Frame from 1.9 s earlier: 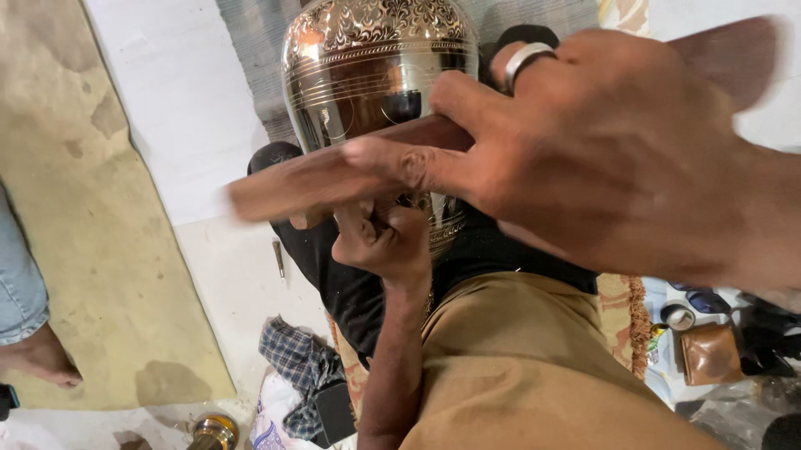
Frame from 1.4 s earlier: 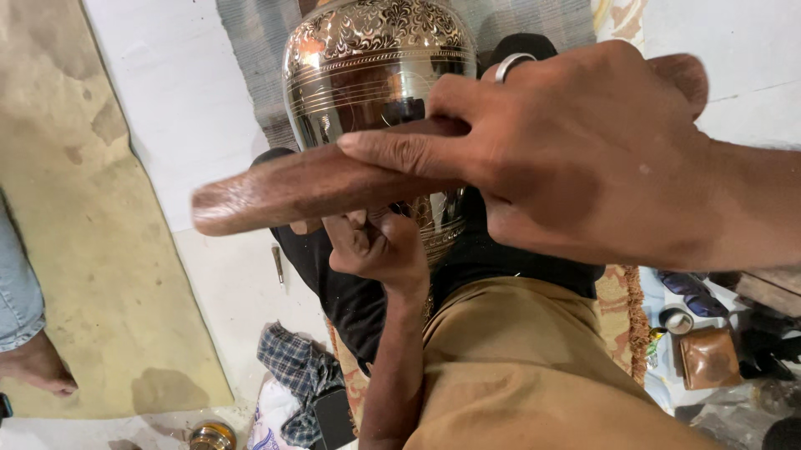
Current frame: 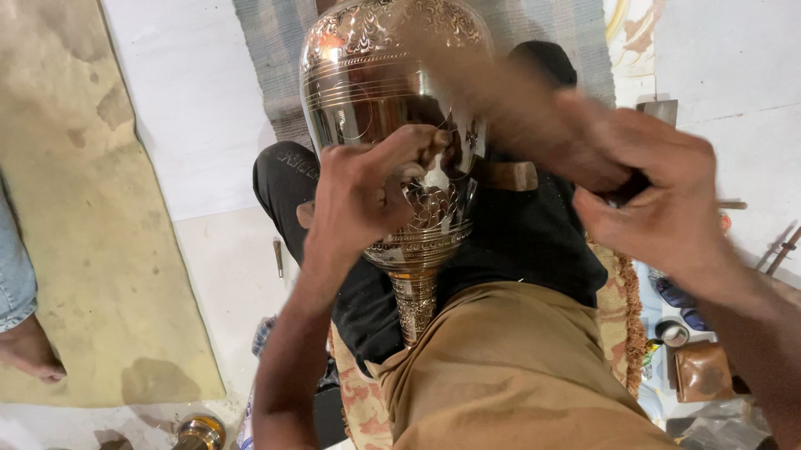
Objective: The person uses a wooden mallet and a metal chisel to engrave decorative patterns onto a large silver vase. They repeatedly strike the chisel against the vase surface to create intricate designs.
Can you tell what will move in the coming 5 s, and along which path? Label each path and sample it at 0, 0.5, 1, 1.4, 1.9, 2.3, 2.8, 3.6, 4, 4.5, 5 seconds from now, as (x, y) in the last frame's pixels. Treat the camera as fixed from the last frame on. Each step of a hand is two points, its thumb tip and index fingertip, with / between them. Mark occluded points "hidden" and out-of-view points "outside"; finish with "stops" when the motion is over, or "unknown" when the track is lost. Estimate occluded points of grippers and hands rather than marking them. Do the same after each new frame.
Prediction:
wooden mallet stick: (526, 115) (611, 135) (542, 233) (586, 219) (504, 187) (533, 183) (580, 192) (543, 204) (491, 214) (525, 212) (546, 208)
small metal chisel: (432, 150) (258, 231) (294, 70) (235, 166) (434, 190) (449, 192) (467, 204) (299, 115) (328, 23) hidden hidden
large engraved silver vase: (394, 125) (394, 125) (406, 125) (401, 124) (401, 124) (401, 124) (401, 124) (401, 124) (425, 120) stops
left hand: (384, 177)/(430, 137) (288, 234)/(270, 222) (297, 69)/(312, 61) (255, 187)/(250, 165) (408, 199)/(430, 181) (408, 205)/(440, 182) (428, 200)/(475, 189) (319, 125)/(308, 115) (330, 26)/(351, 33) (343, 16)/(377, 21) (336, 15)/(368, 12)
right hand: (573, 182)/(551, 103) (554, 190)/(563, 166) (525, 244)/(510, 243) (513, 278)/(523, 255) (501, 269)/(517, 253) (559, 261)/(577, 247) (535, 262)/(549, 248) (502, 274)/(510, 259) (449, 280)/(459, 268) (452, 257)/(470, 253) (468, 249)/(485, 247)

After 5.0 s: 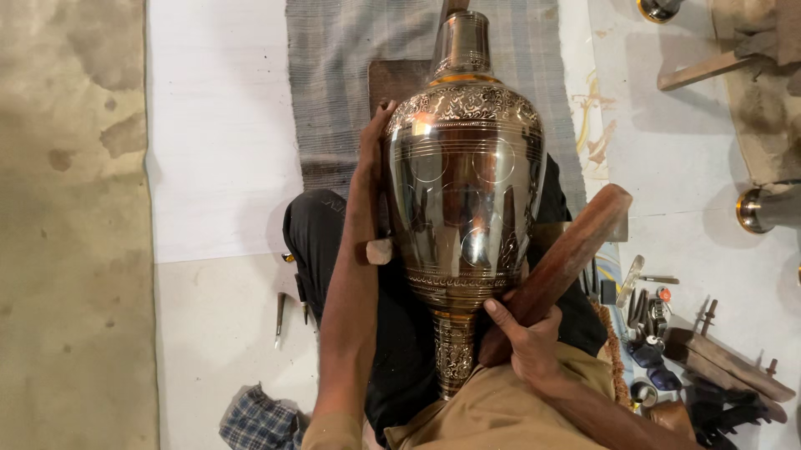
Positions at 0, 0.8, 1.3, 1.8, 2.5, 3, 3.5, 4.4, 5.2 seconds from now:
wooden mallet stick: (559, 269) (571, 277) (568, 244) (523, 233) (509, 211) (520, 182) (577, 274) (497, 221) (540, 271)
small metal chisel: hidden (309, 186) (341, 283) (469, 244) (455, 258) (492, 229) (520, 254) (469, 265) (529, 242)
large engraved silver vase: (464, 190) (441, 194) stops
left hand: (388, 107)/(405, 111) (328, 193)/(308, 195) (344, 294)/(351, 283) (463, 246)/(464, 226) (449, 246)/(448, 237) (461, 235)/(495, 221) (473, 241)/(534, 241) (459, 254)/(472, 232) (490, 244)/(541, 231)
right hand: (492, 304)/(505, 303) (514, 311)/(514, 315) (544, 331)/(541, 298) (542, 298)/(555, 272) (560, 237)/(553, 182) (586, 253)/(591, 234) (549, 328)/(558, 317) (601, 249)/(599, 211) (537, 319)/(554, 309)

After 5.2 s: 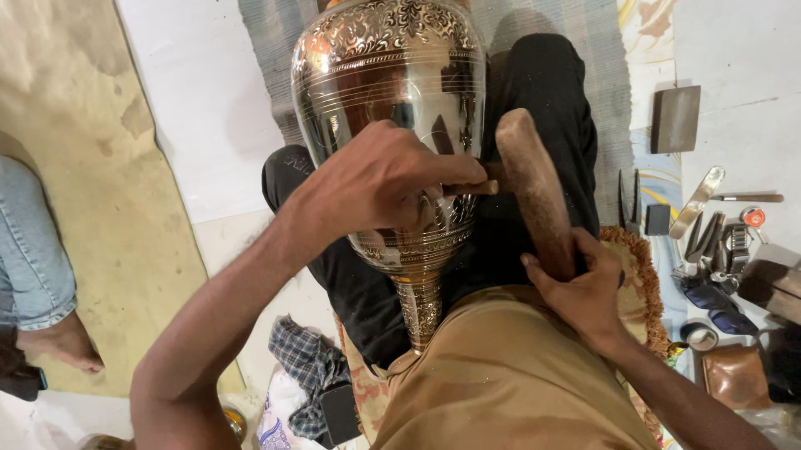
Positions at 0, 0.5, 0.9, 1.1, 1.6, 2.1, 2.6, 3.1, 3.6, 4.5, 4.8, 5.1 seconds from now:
wooden mallet stick: (538, 200) (582, 181) (498, 161) (480, 138) (430, 106) (412, 128) (463, 154) (358, 137) (529, 173) (534, 210) (568, 205) (531, 216)
small metal chisel: (469, 189) (470, 186) (434, 180) (431, 178) (417, 174) (376, 198) (387, 220) (406, 197) (448, 188) (442, 197) (452, 207) (451, 210)
left hand: (423, 196)/(482, 174) (427, 187)/(481, 173) (423, 202)/(446, 161) (416, 197)/(434, 158) (391, 186)/(408, 156) (372, 206)/(371, 180) (383, 204)/(365, 183) (394, 201)/(402, 181) (415, 213)/(446, 181) (423, 208)/(450, 181) (404, 203)/(467, 192) (410, 209)/(463, 200)
right hand: (530, 258)/(553, 246) (540, 242)/(557, 236) (560, 226)/(565, 191) (559, 211)/(564, 176) (538, 187)/(535, 157) (495, 195)/(491, 165) (498, 186)/(491, 135) (496, 182)/(494, 145) (534, 231)/(547, 206) (510, 260)/(524, 244) (522, 255)/(535, 246) (532, 254)/(548, 247)

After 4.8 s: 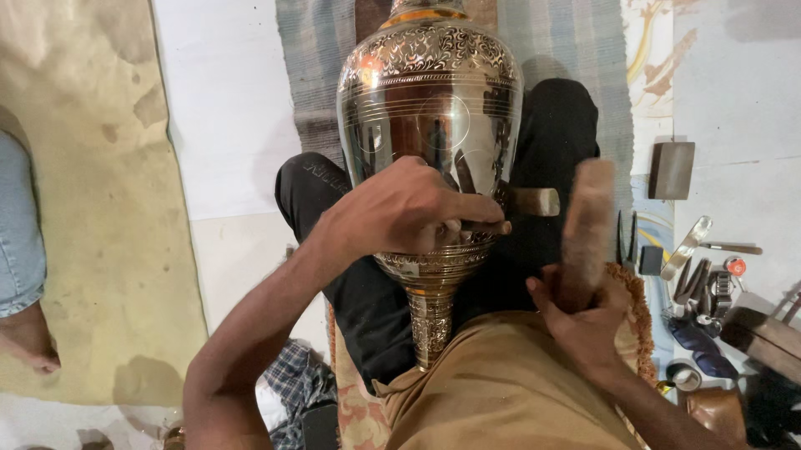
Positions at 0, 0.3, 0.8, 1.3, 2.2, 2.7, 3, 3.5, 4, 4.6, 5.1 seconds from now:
wooden mallet stick: (584, 238) (548, 245) (528, 151) (483, 180) (441, 145) (502, 174) (423, 172) (468, 174) (532, 172) (512, 234) (578, 243)
small metal chisel: (483, 228) (481, 230) (458, 216) (402, 247) (435, 206) (415, 241) (423, 227) (442, 215) (482, 204) (476, 226) (493, 224)
left hand: (436, 219)/(500, 214) (440, 226)/(494, 222) (421, 239)/(453, 199) (400, 228)/(403, 221) (426, 203)/(420, 192) (416, 217)/(417, 203) (428, 199)/(425, 186) (434, 208)/(460, 192) (449, 228)/(482, 192) (445, 228)/(491, 223) (449, 234)/(501, 212)
right hand: (537, 281)/(550, 274) (547, 281)/(563, 276) (578, 245)/(587, 218) (515, 199)/(518, 169) (503, 216)/(509, 183) (528, 199)/(521, 151) (514, 200)/(524, 157) (560, 210)/(567, 175) (565, 258)/(574, 226) (528, 275)/(544, 265) (533, 274)/(546, 267)

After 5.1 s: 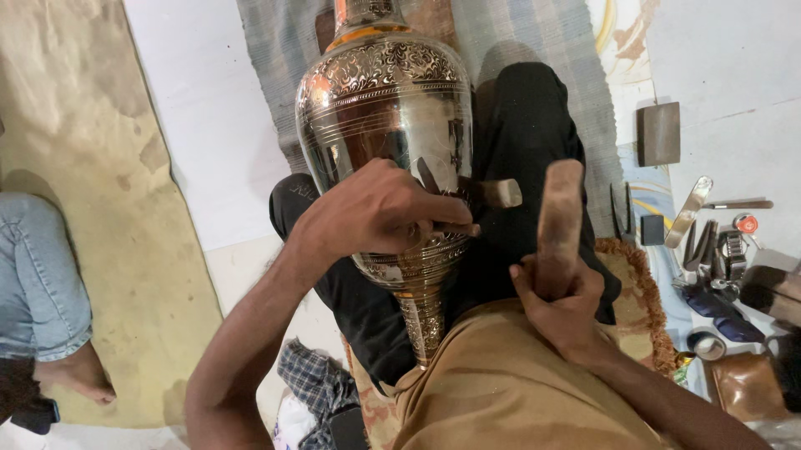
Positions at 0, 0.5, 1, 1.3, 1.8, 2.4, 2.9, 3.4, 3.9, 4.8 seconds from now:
wooden mallet stick: (558, 231) (505, 198) (491, 199) (460, 224) (492, 201) (471, 221) (412, 161) (377, 192) (344, 198) (339, 187)
small metal chisel: (456, 229) (446, 215) (371, 206) (352, 219) (393, 213) (388, 213) (383, 214) (351, 240) (346, 242) (359, 226)
left hand: (414, 244)/(461, 216) (421, 234)/(453, 201) (379, 199)/(378, 192) (361, 231)/(358, 216) (365, 227)/(393, 199) (383, 234)/(408, 232) (357, 237)/(375, 204) (345, 245)/(329, 218) (337, 236)/(324, 225) (351, 227)/(351, 217)
right hand: (516, 268)/(528, 260) (530, 258)/(544, 235) (506, 268)/(513, 241) (472, 295)/(483, 261) (490, 277)/(511, 252) (523, 263)/(530, 238) (500, 233)/(495, 201) (439, 213)/(420, 176) (404, 212)/(388, 179) (407, 208)/(390, 169)

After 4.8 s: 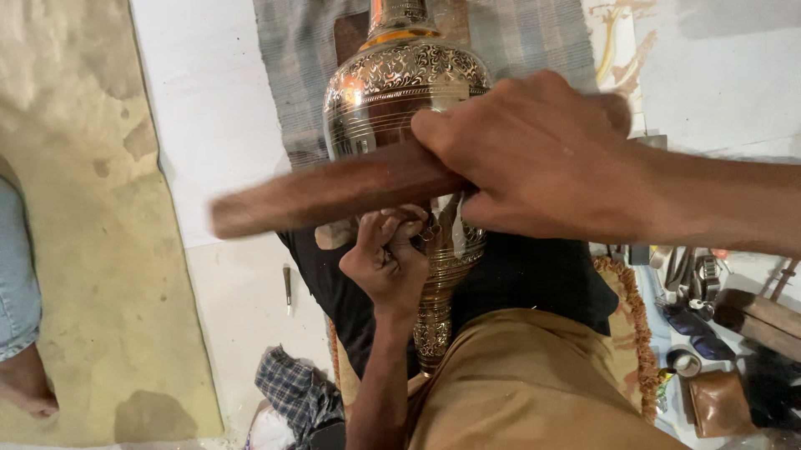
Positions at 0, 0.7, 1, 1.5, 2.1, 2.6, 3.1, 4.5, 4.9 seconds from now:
wooden mallet stick: (413, 169) (511, 192) (570, 181) (563, 220) (551, 220) (518, 142) (489, 158) (523, 176) (546, 212)
small metal chisel: (403, 217) (448, 198) (464, 197) (485, 222) (483, 222) (452, 197) (407, 210) (467, 201) (446, 176)
left hand: (394, 218)/(397, 207) (418, 215)/(447, 181) (438, 216)/(467, 181) (448, 215)/(490, 213) (438, 224)/(495, 208) (419, 226)/(443, 189) (403, 207)/(398, 186) (429, 222)/(466, 191) (435, 196)/(465, 168)
right hand: (477, 192)/(467, 154) (504, 268)/(514, 249) (551, 252)/(568, 245) (531, 262)/(544, 257) (540, 267)/(552, 256) (550, 223)/(554, 197) (545, 183)/(541, 153) (554, 241)/(563, 216) (519, 275)/(531, 259)

